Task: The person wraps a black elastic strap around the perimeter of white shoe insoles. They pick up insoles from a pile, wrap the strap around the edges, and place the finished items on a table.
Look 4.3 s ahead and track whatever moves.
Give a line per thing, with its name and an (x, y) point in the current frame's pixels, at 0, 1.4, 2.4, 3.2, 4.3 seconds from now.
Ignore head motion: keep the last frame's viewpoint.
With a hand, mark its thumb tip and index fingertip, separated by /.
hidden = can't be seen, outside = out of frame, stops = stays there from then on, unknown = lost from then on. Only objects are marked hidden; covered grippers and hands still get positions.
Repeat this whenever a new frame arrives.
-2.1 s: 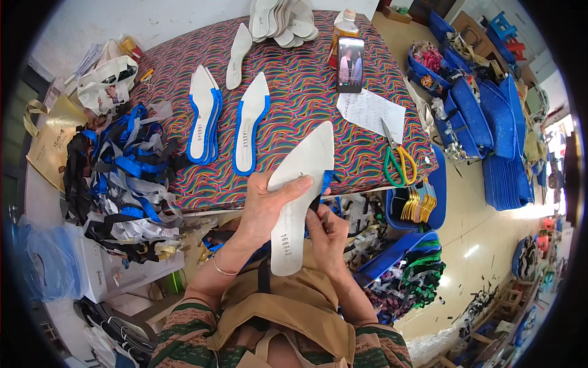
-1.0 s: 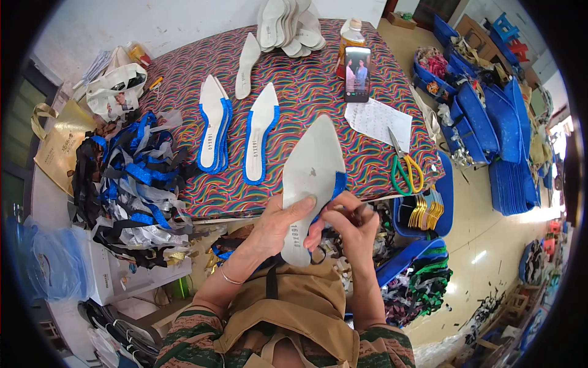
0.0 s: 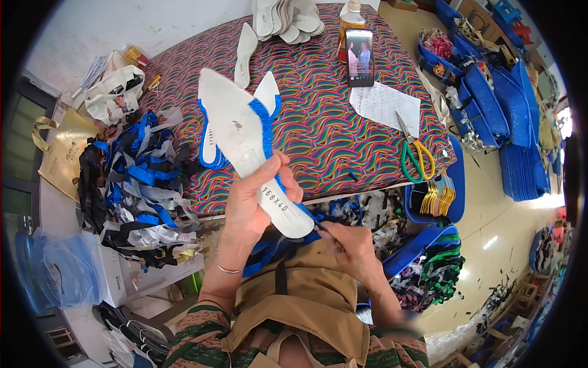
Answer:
white pointed insole: (250, 155) (284, 238) (288, 188) (189, 187) (208, 224)
blue and black strap: (311, 221) (347, 216) (316, 198) (267, 186) (234, 206)
small thread snips: hidden (381, 250) hidden (346, 173) (239, 207)
left hand: (273, 159)/(282, 158) (315, 233)/(318, 231) (304, 185)/(311, 175) (177, 153)/(188, 149) (187, 205)/(197, 198)
right hand: (324, 239)/(321, 226) (360, 228)/(361, 219) (320, 201)/(316, 192) (319, 186)/(313, 184) (245, 214)/(242, 221)

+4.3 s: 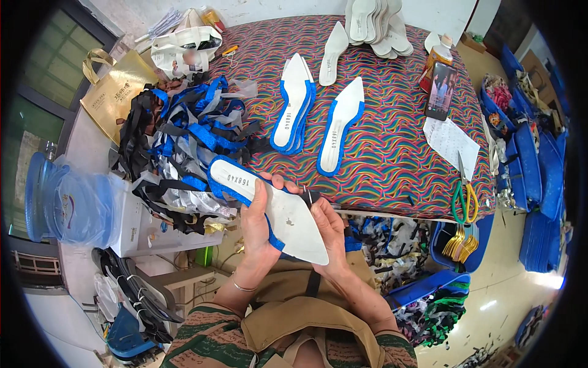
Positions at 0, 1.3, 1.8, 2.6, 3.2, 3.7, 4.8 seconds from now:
white pointed insole: (274, 207) (328, 221) (327, 202) (357, 216) (341, 238) (340, 131) (338, 117)
blue and black strap: (309, 196) (328, 202) (328, 202) (328, 202) (328, 202) (328, 202) (436, 197)
small thread snips: (310, 199) (369, 204) (384, 190) (405, 168) (393, 181) (383, 190) (467, 195)
left hand: (258, 181)/(269, 177) (340, 211)/(347, 215) (346, 199)/(349, 204) (342, 218)/(380, 243) (354, 198)/(370, 227) (344, 157)/(342, 151) (442, 187)/(455, 194)
right hand: (314, 207)/(308, 213) (345, 204)/(350, 200) (351, 227)/(354, 238) (396, 161)/(384, 174) (369, 201)/(372, 212) (375, 187)/(365, 200) (448, 204)/(442, 168)

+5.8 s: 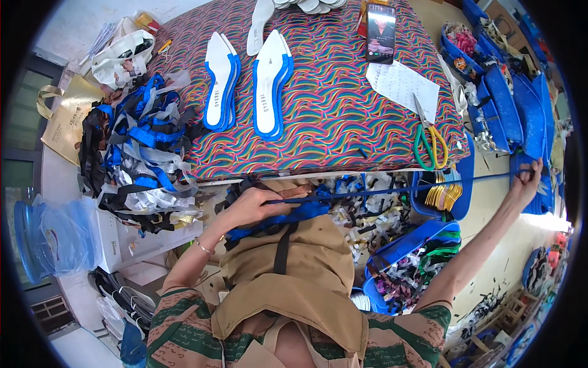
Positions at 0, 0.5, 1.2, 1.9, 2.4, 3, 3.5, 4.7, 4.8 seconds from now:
white pointed insole: (259, 23) (259, 23) (259, 23) (265, 24) outside (322, 167) (324, 184) (336, 165) (340, 156)
blue and black strap: (395, 190) (471, 200) (333, 111) (336, 117) (347, 118) (361, 160) (364, 179) (357, 163) (362, 150)
small thread snips: hidden hidden (363, 91) (356, 95) (376, 95) (389, 172) hidden hidden hidden
left hand: (279, 208)/(284, 201) (287, 188)/(293, 166) (272, 12)/(271, 14) (271, 25)/(249, 23) outside (336, 159)/(338, 151) (338, 176)/(339, 163) (338, 163)/(343, 146) (334, 172)/(342, 155)
right hand: (537, 167)/(538, 158) (530, 176)/(522, 172) (341, 88)/(336, 90) (339, 91)/(334, 95) (357, 93)/(351, 91) (362, 164)/(361, 147) (367, 182)/(363, 179) (342, 182)/(340, 191) (347, 172)/(347, 181)

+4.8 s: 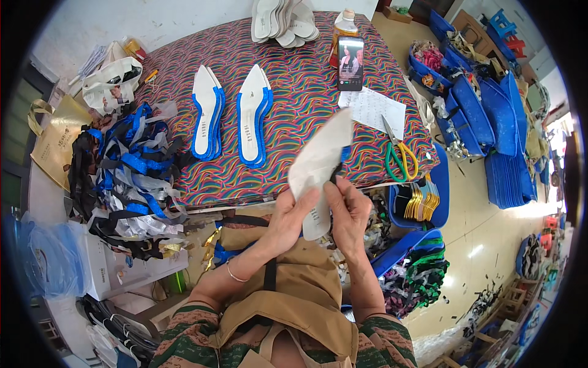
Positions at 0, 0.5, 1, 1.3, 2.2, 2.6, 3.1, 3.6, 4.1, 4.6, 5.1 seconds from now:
white pointed insole: (319, 175) (310, 176) (325, 194) (306, 171) (257, 174) (269, 218) (225, 211) (287, 217) (273, 214) (241, 182) (255, 169)
blue and black strap: (338, 167) (328, 198) (340, 206) (321, 185) (329, 207) (325, 218) (314, 217) (309, 216) (309, 225) (311, 217) (345, 162)
small thread snips: hidden hidden (373, 209) (343, 203) hidden hidden hidden hidden (322, 232) (337, 215) (433, 151)
left hand: (315, 188)/(321, 175) (307, 187)/(319, 190) (329, 220)/(332, 194) (316, 196)/(319, 181) (289, 188)/(299, 181) (303, 240)/(316, 202) (255, 218)/(269, 205) (299, 186)/(310, 168) (261, 163)/(289, 161) (266, 174)/(278, 172) (251, 136)/(257, 139)
right hand: (326, 188)/(327, 197) (327, 219)/(327, 218) (343, 198)/(342, 205) (312, 211)/(316, 191) (322, 221)/(322, 216) (320, 225)/(321, 213) (340, 216)/(339, 210) (304, 222)/(310, 221) (297, 226)/(301, 222) (313, 213)/(314, 205) (414, 159)/(413, 155)

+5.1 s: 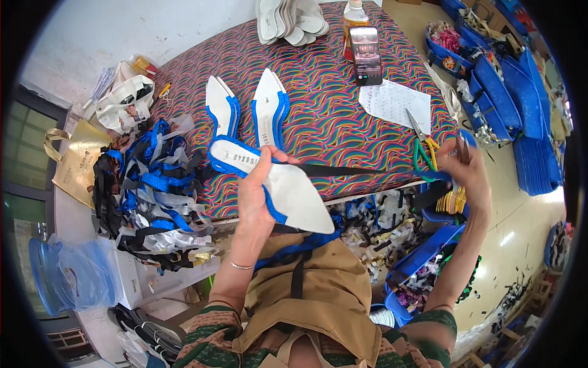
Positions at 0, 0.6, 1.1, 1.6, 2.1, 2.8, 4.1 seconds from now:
white pointed insole: (274, 184) (290, 178) (296, 192) (294, 198) (320, 221) (317, 233) (298, 199)
blue and black strap: (367, 171) (377, 153) stops
small thread snips: (462, 150) (408, 162) (357, 173) (349, 207) (361, 202) (359, 191) (362, 166)
left hand: (266, 149)/(273, 152) (282, 149)/(289, 148) (298, 165)/(306, 162) (323, 195)/(331, 187) (342, 227)/(346, 214) (341, 246)/(343, 233) (308, 190)/(313, 171)
right hand: (443, 160)/(442, 155) (338, 183)/(328, 187) (351, 169)/(344, 180) (327, 206)/(345, 216) (339, 204)/(338, 200) (342, 199)/(331, 201) (347, 162)/(342, 176)

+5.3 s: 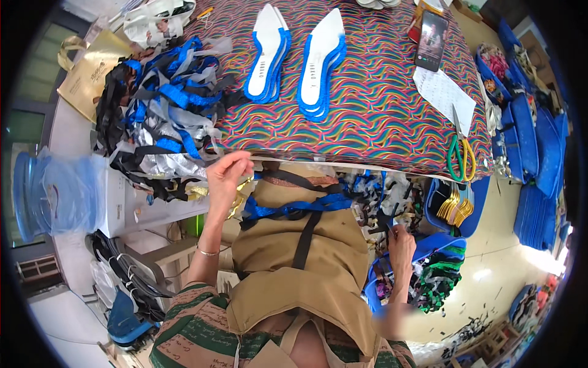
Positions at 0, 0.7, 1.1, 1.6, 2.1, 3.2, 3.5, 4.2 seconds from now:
blue and black strap: (299, 206) (281, 190) (393, 219) (364, 197) (359, 207) (399, 88) (400, 128) (403, 129)
small thread snips: hidden (309, 185) (456, 244) (406, 268) hidden (445, 90) (450, 128) (407, 162)
left hand: (245, 161)/(249, 155) (267, 185)/(288, 187) (183, 170)/(191, 160) (325, 146)/(355, 146) (364, 167)/(385, 180) (397, 86)/(399, 97) (401, 111)/(408, 134) (400, 131)/(401, 129)
right hand: (394, 236)/(395, 228) (290, 192)/(292, 186) (434, 240)/(439, 235) (374, 259)/(375, 252) (363, 237)/(363, 227) (422, 78)/(425, 88) (429, 115)/(425, 115) (420, 159)/(402, 161)

